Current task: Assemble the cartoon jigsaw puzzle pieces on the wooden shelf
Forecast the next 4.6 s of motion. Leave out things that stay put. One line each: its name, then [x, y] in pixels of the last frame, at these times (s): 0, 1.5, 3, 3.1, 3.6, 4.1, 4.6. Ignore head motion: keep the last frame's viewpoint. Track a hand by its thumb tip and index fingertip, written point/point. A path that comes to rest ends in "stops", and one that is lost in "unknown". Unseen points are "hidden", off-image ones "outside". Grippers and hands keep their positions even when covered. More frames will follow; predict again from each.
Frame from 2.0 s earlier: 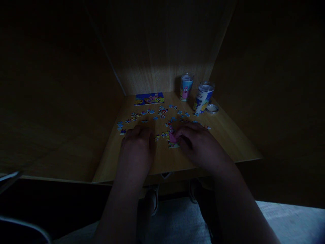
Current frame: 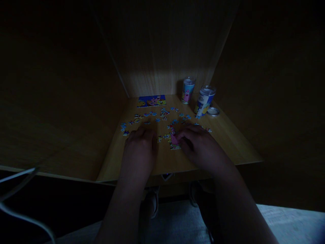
right hand: [182, 140]/[177, 144] [183, 138]/[180, 136] stops

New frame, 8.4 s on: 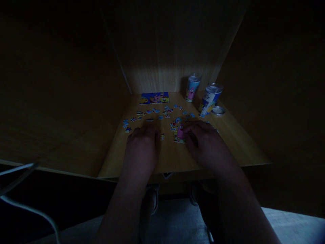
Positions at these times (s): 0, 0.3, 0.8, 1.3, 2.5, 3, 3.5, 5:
partly assembled puzzle section with pink character: [180, 133] [180, 133] [180, 133] [180, 133] [180, 133] [180, 133] [180, 133] [176, 138]
small multicolored jigsaw piece: hidden hidden hidden [151, 143] [158, 131] [165, 138] hidden hidden
left hand: [156, 135]/[156, 137] [156, 135]/[157, 137] [155, 132]/[157, 134] [155, 130]/[150, 132] [157, 133]/[156, 132] [163, 138]/[166, 137] [154, 134]/[158, 130] [159, 138]/[161, 136]
right hand: [187, 136]/[183, 134] [186, 136]/[183, 135] [186, 136]/[183, 134] [187, 136]/[183, 135] [187, 136]/[183, 134] [187, 136]/[183, 135] [186, 137]/[183, 134] [183, 140]/[179, 142]

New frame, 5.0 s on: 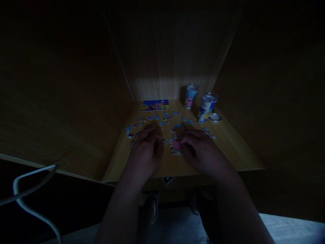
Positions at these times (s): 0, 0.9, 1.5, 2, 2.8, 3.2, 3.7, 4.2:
left hand: [160, 143]/[161, 141] [159, 143]/[161, 141] [162, 143]/[160, 142] [157, 141]/[160, 142] [159, 142]/[163, 143] [157, 144]/[163, 147] stops

